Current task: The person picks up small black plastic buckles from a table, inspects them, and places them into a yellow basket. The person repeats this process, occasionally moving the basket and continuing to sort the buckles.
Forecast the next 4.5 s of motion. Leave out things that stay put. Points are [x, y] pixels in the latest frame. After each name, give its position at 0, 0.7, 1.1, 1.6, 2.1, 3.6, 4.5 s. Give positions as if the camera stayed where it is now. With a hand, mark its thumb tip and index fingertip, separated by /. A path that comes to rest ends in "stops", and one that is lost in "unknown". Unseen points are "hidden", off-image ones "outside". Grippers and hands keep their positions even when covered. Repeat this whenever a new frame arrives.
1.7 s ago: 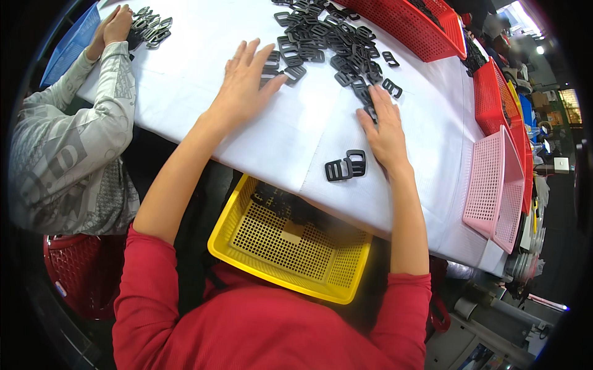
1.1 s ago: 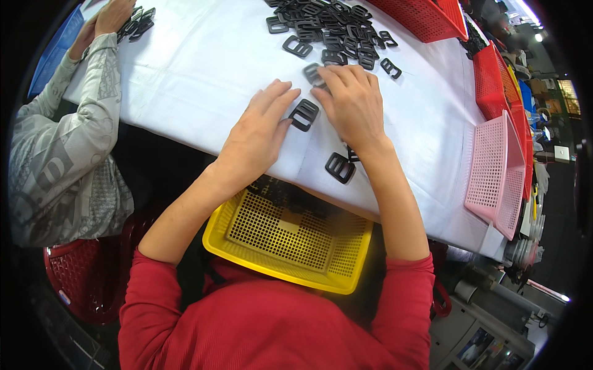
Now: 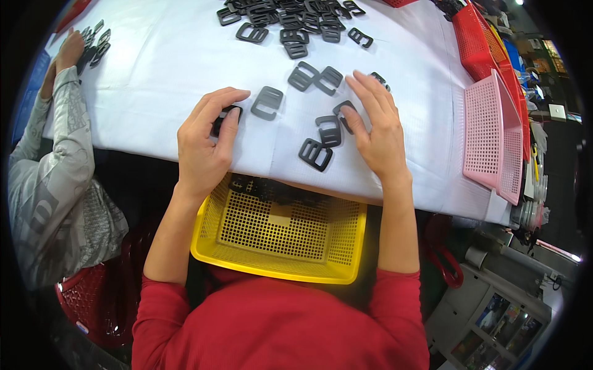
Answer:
black plastic buckle: [329, 130] [329, 130] [329, 130] [334, 146] hidden hidden hidden
black plastic buckle: [267, 103] [267, 103] [267, 103] [267, 103] [267, 103] [263, 127] [269, 130]
black plastic buckle: [251, 33] [251, 33] [251, 33] [251, 33] [251, 33] [244, 64] [289, 92]
left hand: [231, 111]/[243, 94] [211, 111]/[225, 97] [202, 112]/[217, 99] [194, 115]/[208, 106] [223, 73]/[239, 53] [260, 144]/[253, 58] [208, 166]/[192, 88]
right hand: [343, 110]/[347, 85] [339, 118]/[343, 86] [371, 114]/[360, 96] [326, 134]/[322, 108] [302, 195]/[294, 182] [338, 113]/[333, 88] [317, 143]/[316, 119]

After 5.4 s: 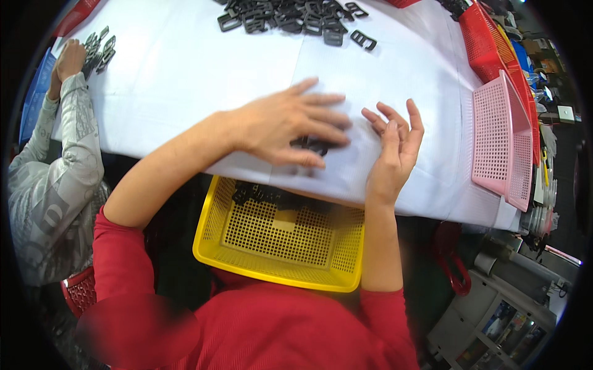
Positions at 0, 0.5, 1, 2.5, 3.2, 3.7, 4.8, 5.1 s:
black plastic buckle: hidden hidden hidden [361, 133] [361, 133] [361, 133] [360, 147] [359, 143]
left hand: [317, 172]/[344, 139] [320, 211]/[342, 195] [260, 89]/[267, 58] [275, 55]/[277, 43] [315, 96]/[330, 82] [271, 93]/[293, 71] [211, 114]/[222, 95] [212, 114]/[222, 96]
right hand: [394, 121]/[405, 99] [370, 30]/[378, 17] [320, 38]/[309, 38] [338, 51]/[342, 45] [357, 50]/[357, 45] [388, 93]/[390, 83] [374, 142]/[373, 131] [379, 129]/[379, 113]

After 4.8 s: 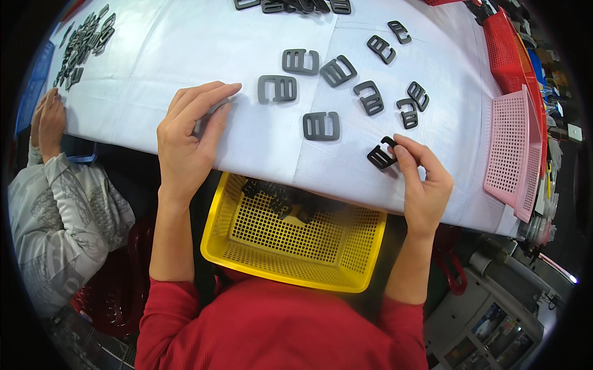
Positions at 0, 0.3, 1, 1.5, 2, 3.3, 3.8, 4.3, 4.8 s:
black plastic buckle: [322, 126] [322, 126] [322, 126] [331, 141] [334, 141] hidden hidden hidden hidden
black plastic buckle: [383, 154] [382, 148] [382, 148] [357, 154] [358, 156] hidden hidden hidden hidden
black plastic buckle: [277, 89] [277, 89] [289, 108] [305, 141] [303, 142] hidden hidden hidden hidden
black plastic buckle: [408, 113] [400, 118] [374, 152] [381, 141] [375, 148] hidden hidden hidden hidden
black plastic buckle: [300, 62] [300, 62] [300, 62] [300, 62] [300, 62] [306, 101] [302, 134] hidden hidden
black plastic buckle: [338, 71] [338, 71] [338, 71] [338, 71] [338, 71] [338, 103] [335, 160] hidden hidden
left hand: [219, 110]/[232, 87] [220, 110]/[232, 88] [266, 110]/[282, 89] [280, 136]/[300, 117] [239, 108]/[254, 87] [295, 111]/[314, 81] [217, 120]/[232, 90] outside [338, 51]/[357, 43]
right hand: [399, 152]/[400, 139] [405, 137]/[406, 119] [379, 161]/[386, 145] [377, 152]/[389, 131] [384, 146]/[389, 131] [346, 88]/[332, 60] [343, 131]/[331, 96] [302, 253]/[286, 238] [380, 135]/[377, 123]

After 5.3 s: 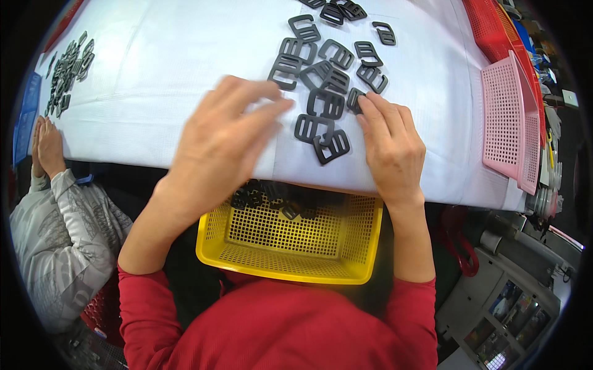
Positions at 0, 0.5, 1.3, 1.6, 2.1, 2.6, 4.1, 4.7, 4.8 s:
black plastic buckle: hidden [234, 111] [234, 111] [234, 111] [234, 111] [234, 111] [234, 111] [242, 109] [263, 137]
black plastic buckle: hidden hidden [375, 160] [375, 160] [375, 160] [375, 160] [375, 160] [371, 167] [361, 175]
black plastic buckle: [357, 101] [365, 115] [355, 115] [383, 112] [393, 120] stops
black plastic buckle: [336, 54] [336, 54] [336, 54] [336, 54] [336, 54] [336, 54] [343, 86] [349, 82] [349, 82]
left hand: [267, 124]/[286, 97] [300, 143]/[323, 114] [315, 124]/[328, 99] [310, 126]/[328, 101] [318, 90]/[327, 72] [296, 41]/[310, 26] [209, 92]/[218, 74] [242, 151]/[258, 115] [255, 158]/[269, 125]
right hand: [360, 121]/[365, 100] [334, 156]/[347, 135] [358, 133]/[363, 107] [387, 124]/[388, 109] [374, 87]/[382, 71] [374, 57]/[373, 43] [367, 98]/[366, 77] [366, 178]/[373, 150] [360, 183]/[364, 156]

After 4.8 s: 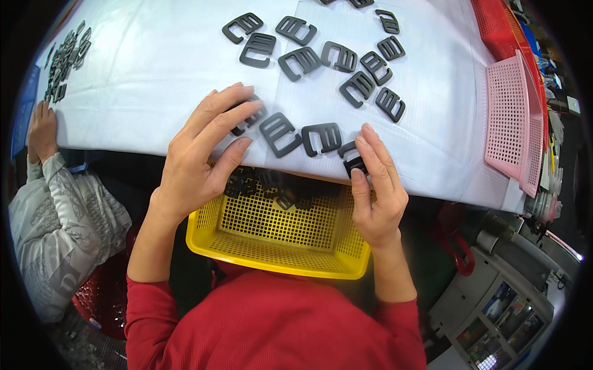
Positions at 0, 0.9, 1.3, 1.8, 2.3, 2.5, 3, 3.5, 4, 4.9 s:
black plastic buckle: [247, 115] [258, 123] hidden hidden hidden hidden hidden hidden hidden hidden
black plastic buckle: [390, 105] [390, 105] [390, 104] [363, 125] [363, 125] hidden hidden hidden hidden hidden
black plastic buckle: [357, 89] [357, 89] [357, 89] [357, 89] [357, 89] [335, 104] hidden hidden hidden hidden
black plastic buckle: [299, 63] [299, 63] [299, 63] [299, 63] [299, 63] [319, 99] hidden hidden hidden hidden
black plastic buckle: [339, 56] [339, 56] [339, 56] [339, 56] [339, 56] [319, 72] hidden hidden hidden hidden
black plastic buckle: [258, 50] [258, 50] [258, 50] [258, 50] [258, 50] [258, 50] [258, 50] [294, 86] [292, 86] [287, 87]
left hand: [241, 139]/[256, 104] [225, 137]/[257, 104] [243, 129]/[283, 103] [278, 61]/[319, 40] [256, 44]/[298, 21] [201, 28]/[229, 6] [244, 7]/outside [301, 63]/[320, 38] [300, 75]/[314, 52] [218, 44]/[230, 25]
right hand: [352, 169]/[356, 139] [346, 164]/[346, 122] [391, 144]/[391, 115] [394, 87]/[387, 62] [375, 91]/[369, 62] [331, 107]/[321, 69] [375, 67]/[369, 46] [344, 66]/[336, 37] [356, 63]/[364, 36] [374, 67]/[373, 60]

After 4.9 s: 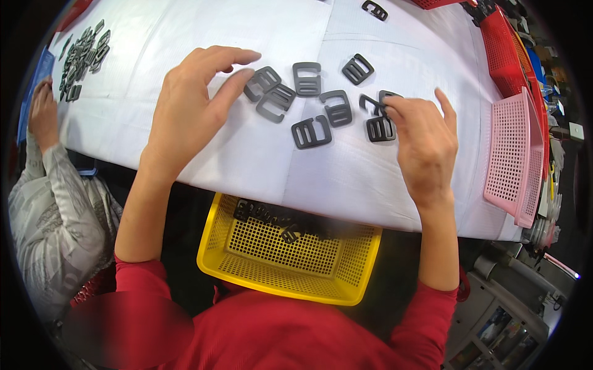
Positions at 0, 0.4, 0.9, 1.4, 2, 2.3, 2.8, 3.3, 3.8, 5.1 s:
left hand: [242, 77]/[255, 57] [295, 93]/[307, 69] [270, 33]/[275, 25] [319, 81]/[331, 49] [320, 208]/[337, 183] [294, 36]/[303, 25] outside outside [332, 82]/[351, 65] [326, 104]/[346, 88]
right hand: [390, 113]/[389, 107] [407, 124]/[406, 112] [391, 122]/[395, 94] [376, 121]/[386, 92] [332, 228]/[343, 190] [395, 81]/[404, 60] [363, 15]/[370, 11] [360, 10]/[369, 6] [359, 13]/[357, 11] [367, 119]/[374, 91]

